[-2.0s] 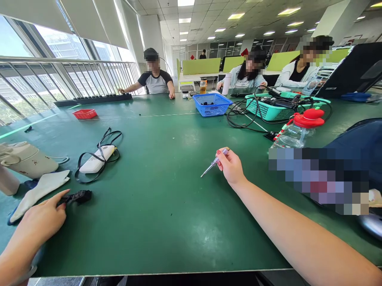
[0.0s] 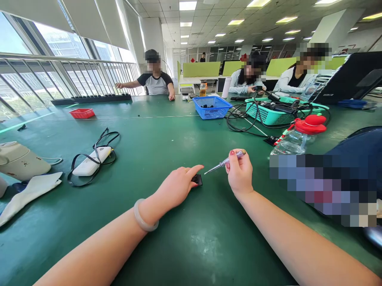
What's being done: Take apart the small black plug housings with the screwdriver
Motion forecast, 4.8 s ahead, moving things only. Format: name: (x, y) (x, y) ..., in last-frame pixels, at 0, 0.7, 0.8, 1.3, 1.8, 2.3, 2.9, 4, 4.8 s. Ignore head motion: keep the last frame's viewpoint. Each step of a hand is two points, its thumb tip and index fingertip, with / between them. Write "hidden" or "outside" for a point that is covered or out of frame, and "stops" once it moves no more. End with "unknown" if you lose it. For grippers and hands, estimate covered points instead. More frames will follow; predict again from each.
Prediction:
clear-handled screwdriver: (224, 163) (218, 168) (217, 167) (216, 167) (214, 165) (216, 162) (215, 165) stops
left hand: (196, 182)/(203, 167) (195, 189)/(197, 181) stops
right hand: (230, 150)/(229, 157) (221, 160)/(220, 164) (222, 160)/(220, 164) (222, 159)/(219, 164) (219, 155)/(219, 158) (222, 153)/(225, 149) (221, 155)/(222, 151) (215, 157)/(218, 145) (214, 155)/(219, 146)

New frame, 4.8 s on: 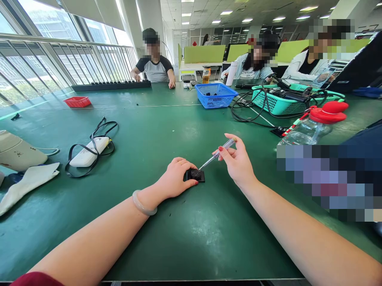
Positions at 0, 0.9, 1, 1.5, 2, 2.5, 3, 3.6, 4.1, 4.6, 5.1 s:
clear-handled screwdriver: (217, 155) (217, 155) (216, 156) (215, 157) (215, 158) (214, 162) (213, 162) (214, 161) (213, 161) (213, 163) (225, 159)
small black plug housing: (196, 176) (195, 175) (196, 176) (196, 175) (196, 176) (199, 184) (199, 183) (199, 182) (198, 181) (198, 178) (194, 170)
black plug insert with metal pins: hidden hidden hidden hidden hidden hidden hidden hidden hidden (199, 181) (204, 188)
left hand: (196, 182)/(197, 173) (196, 182)/(197, 173) (196, 182)/(196, 172) (196, 183)/(196, 173) (195, 181)/(199, 172) (198, 190)/(203, 180) (199, 190)/(201, 179) (200, 188)/(201, 177) (199, 186)/(200, 176) (197, 183)/(200, 175) (192, 174)/(195, 165)
right hand: (218, 146)/(223, 136) (219, 145)/(223, 140) (219, 146)/(222, 141) (216, 147)/(220, 143) (217, 146)/(220, 140) (214, 148)/(215, 144) (214, 150)/(215, 145) (216, 152)/(218, 146) (217, 150)/(218, 146) (217, 151)/(218, 145) (227, 146)/(230, 138)

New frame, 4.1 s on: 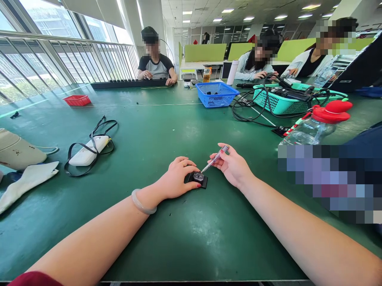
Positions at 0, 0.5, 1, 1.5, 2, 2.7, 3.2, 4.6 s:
clear-handled screwdriver: (214, 160) (214, 162) (226, 158) (215, 157) (216, 157) (205, 168) (216, 160) (228, 151)
small black plug housing: (199, 180) (198, 177) (194, 169) (196, 169) (195, 170) (193, 169) (195, 170) (196, 170)
black plug insert with metal pins: hidden (199, 180) (204, 188) stops
left hand: (199, 185)/(201, 175) (198, 182)/(201, 174) (192, 173)/(196, 164) (192, 175)/(197, 163) (192, 175)/(198, 163) (193, 176)/(197, 164) (194, 175)/(197, 163) (201, 179)/(203, 161)
right hand: (217, 149)/(219, 145) (218, 149)/(219, 144) (228, 145)/(231, 136) (210, 156)/(215, 146) (214, 154)/(216, 144) (206, 169)/(200, 160) (215, 160)/(217, 147) (233, 144)/(239, 136)

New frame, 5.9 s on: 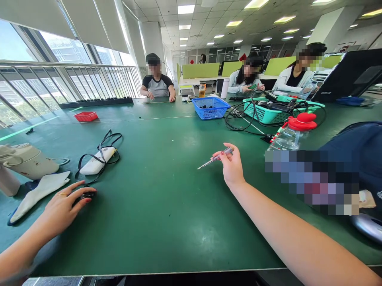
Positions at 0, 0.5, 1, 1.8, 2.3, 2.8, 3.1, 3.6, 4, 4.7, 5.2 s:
small black plug housing: hidden hidden hidden hidden hidden (85, 190) (83, 189) (86, 187) (179, 173) (192, 176) (192, 176)
left hand: (88, 193)/(94, 190) (78, 185)/(86, 180) (83, 186)/(90, 182) (74, 188)/(76, 185) (64, 198)/(69, 197) (87, 187)/(90, 180) (87, 187)/(84, 182) (91, 183)/(90, 181) (176, 175)/(184, 167) (194, 181)/(193, 170) (194, 181)/(194, 173)
right hand: (220, 150)/(224, 145) (219, 151)/(223, 146) (217, 152)/(220, 146) (216, 152)/(219, 146) (216, 153)/(219, 146) (217, 152)/(219, 146) (216, 153)/(219, 146) (214, 153)/(217, 147) (209, 158)/(211, 148) (211, 158)/(213, 148) (210, 161)/(212, 150)

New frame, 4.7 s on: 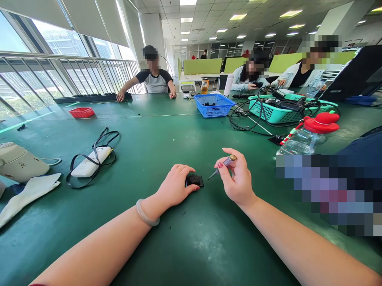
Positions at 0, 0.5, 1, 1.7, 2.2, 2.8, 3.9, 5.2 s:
right hand: (219, 163)/(221, 151) (219, 167)/(220, 154) (219, 160)/(220, 150) (220, 155)/(224, 149) stops

